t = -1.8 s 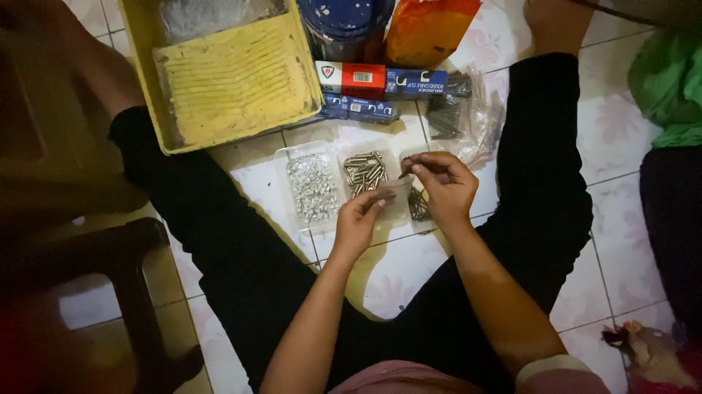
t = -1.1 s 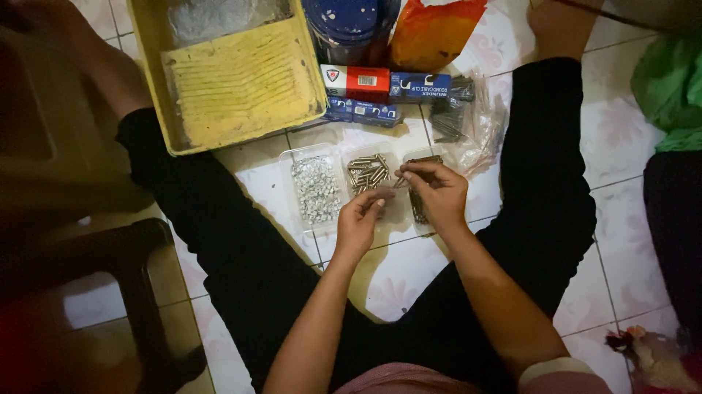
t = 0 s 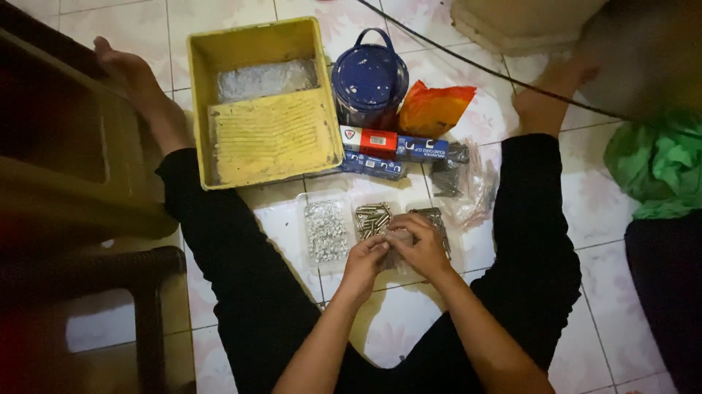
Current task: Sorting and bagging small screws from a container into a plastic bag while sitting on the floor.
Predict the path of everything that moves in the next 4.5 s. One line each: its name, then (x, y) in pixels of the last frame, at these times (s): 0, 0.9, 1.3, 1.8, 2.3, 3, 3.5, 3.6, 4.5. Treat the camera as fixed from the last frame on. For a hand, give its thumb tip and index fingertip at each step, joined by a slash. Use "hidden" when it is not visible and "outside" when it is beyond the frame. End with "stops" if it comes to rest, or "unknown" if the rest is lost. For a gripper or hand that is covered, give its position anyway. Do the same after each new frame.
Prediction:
small clear plastic bag: (395, 248) (379, 237) (378, 234) (383, 239) (382, 238) stops
left hand: (386, 245)/(390, 238) (378, 242)/(373, 228) (372, 237)/(366, 225) (371, 235)/(367, 224) (368, 233)/(365, 230) (359, 235)/(357, 228) (365, 233)/(362, 226) stops
right hand: (387, 237)/(390, 231) (391, 247)/(398, 215) (386, 250)/(388, 226) (384, 252)/(387, 227) (381, 253)/(385, 229) (427, 246)/(428, 242) (425, 253)/(421, 247) (427, 252)/(425, 247) (424, 249)/(423, 231)

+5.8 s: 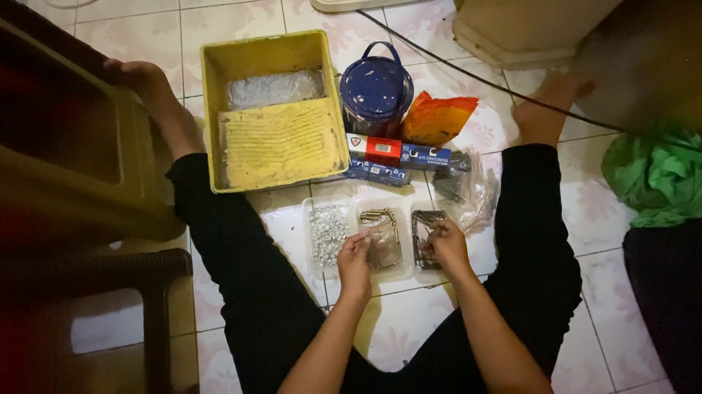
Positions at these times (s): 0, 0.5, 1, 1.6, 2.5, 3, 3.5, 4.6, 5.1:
small clear plastic bag: (381, 243) (381, 243) (382, 244) (382, 243) (383, 245) (385, 247) (392, 251) (397, 253) (397, 254)
bunch of dark screws: (430, 228) (429, 238) (426, 234) (425, 230) (428, 223) (430, 223) (427, 223) (409, 232) (410, 230)
left hand: (367, 240)/(367, 233) (366, 241)/(367, 235) (368, 240)/(369, 233) (369, 241)/(369, 233) (368, 242)/(369, 235) (376, 243)/(373, 235) (383, 246)/(381, 237) (393, 248)/(393, 240) (393, 250)/(395, 241)
right hand: (430, 237)/(434, 222) (433, 234)/(430, 220) (430, 237)/(424, 224) (429, 245)/(425, 218) (420, 236)/(428, 212) (422, 231)/(430, 212) (420, 228)/(428, 213) (407, 227)/(415, 219) (411, 220)/(422, 213)

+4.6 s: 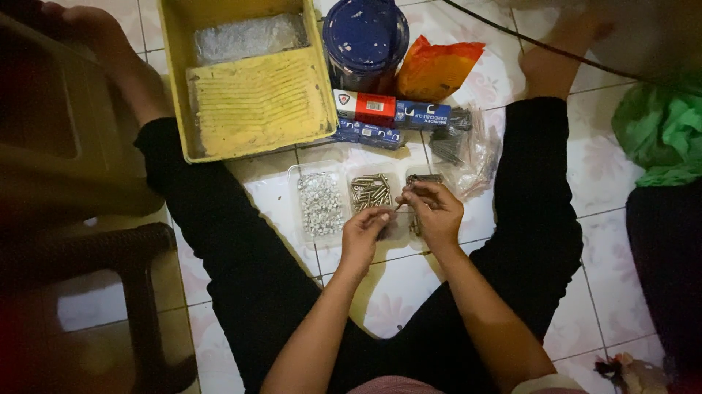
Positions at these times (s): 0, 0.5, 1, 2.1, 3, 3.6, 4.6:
left hand: (389, 218)/(389, 208) (389, 220)/(391, 210) (388, 217)/(388, 210) (388, 219)/(387, 211) (387, 216)/(389, 212) (381, 216)/(385, 214) (366, 206)/(374, 202)
right hand: (405, 195)/(414, 186) (409, 188)/(421, 180) (405, 191)/(415, 183) (408, 193)/(417, 185) (400, 201)/(407, 195) (391, 206)/(392, 204) (389, 205)/(385, 210)

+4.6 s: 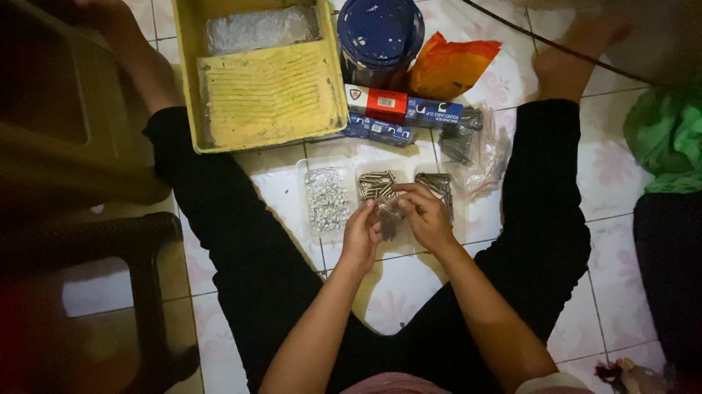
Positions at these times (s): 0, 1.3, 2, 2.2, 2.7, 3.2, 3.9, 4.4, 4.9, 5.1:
small clear plastic bag: (391, 219) (385, 211) (382, 207) (380, 207) (380, 206) (380, 206) (382, 208) (382, 208) (386, 213) (389, 215)
left hand: (374, 202)/(382, 199) (386, 211)/(383, 200) (374, 206)/(374, 198) (376, 207)/(376, 198) (373, 207)/(373, 199) (374, 207)/(374, 199) (376, 208)/(376, 201) (376, 206)/(375, 198) (377, 217)/(382, 207) (379, 218)/(384, 210)
right hand: (398, 202)/(393, 207) (426, 191)/(426, 184) (421, 207)/(425, 204) (419, 202)/(424, 202) (419, 206)/(427, 208) (430, 204)/(432, 207) (417, 206)/(421, 216) (425, 202)/(429, 202) (423, 197)/(424, 191) (420, 195)/(422, 189)

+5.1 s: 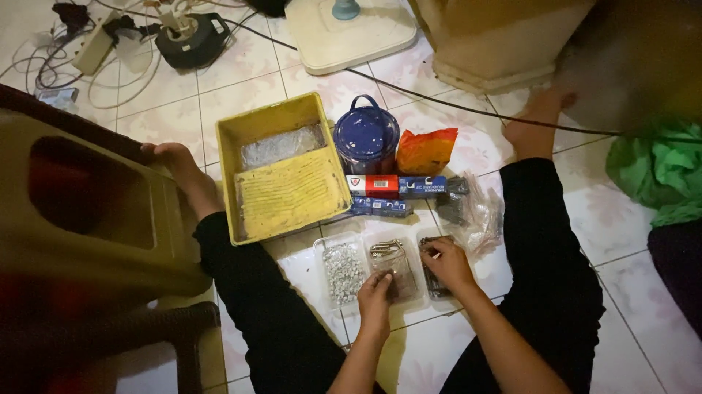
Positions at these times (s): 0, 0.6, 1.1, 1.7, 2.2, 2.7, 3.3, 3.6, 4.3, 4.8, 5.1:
bunch of dark screws: (431, 251) (428, 249) (423, 252) (427, 240) (413, 250) (410, 254) (409, 260) (407, 263) hidden hidden hidden
left hand: (387, 279)/(392, 271) (391, 274)/(390, 267) (394, 275)/(393, 268) (393, 277)/(392, 270) (403, 278)/(404, 271) (403, 280)/(403, 271) (397, 278)/(399, 271) (400, 280)/(400, 271) (402, 282)/(399, 272) stops
right hand: (423, 254)/(425, 249) (420, 255)/(422, 248) (415, 259)/(416, 250) (421, 241)/(427, 231) (409, 247)/(418, 241) (410, 249)/(418, 241) (408, 253)/(410, 246) (405, 257)/(406, 250) (403, 260)/(402, 266) stops

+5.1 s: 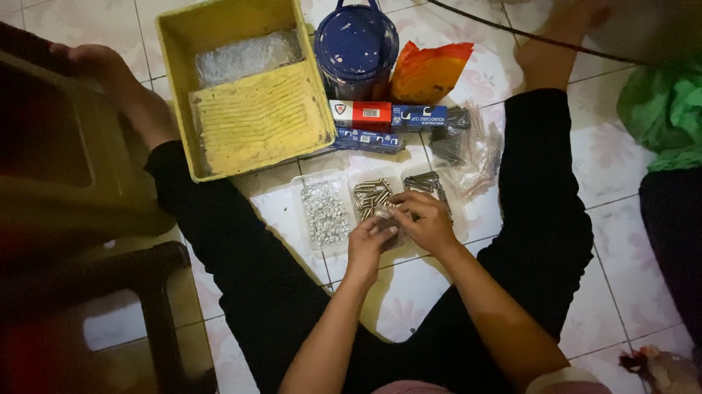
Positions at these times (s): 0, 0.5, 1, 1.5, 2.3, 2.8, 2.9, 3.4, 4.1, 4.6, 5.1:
small clear plastic bag: (388, 228) (389, 228) (388, 226) (377, 221) stops
left hand: (397, 232)/(390, 218) (396, 232)/(390, 221) (392, 229)/(385, 217) (379, 222)/(371, 211) stops
right hand: (392, 209)/(399, 218) (395, 204)/(409, 214) (401, 203)/(408, 204) (397, 226)/(396, 223) (418, 213)/(424, 205) (423, 209)/(421, 206) (420, 212)/(423, 207) (427, 216)/(427, 204) (425, 216)/(425, 207) (427, 227)/(427, 211) (425, 222)/(425, 209)

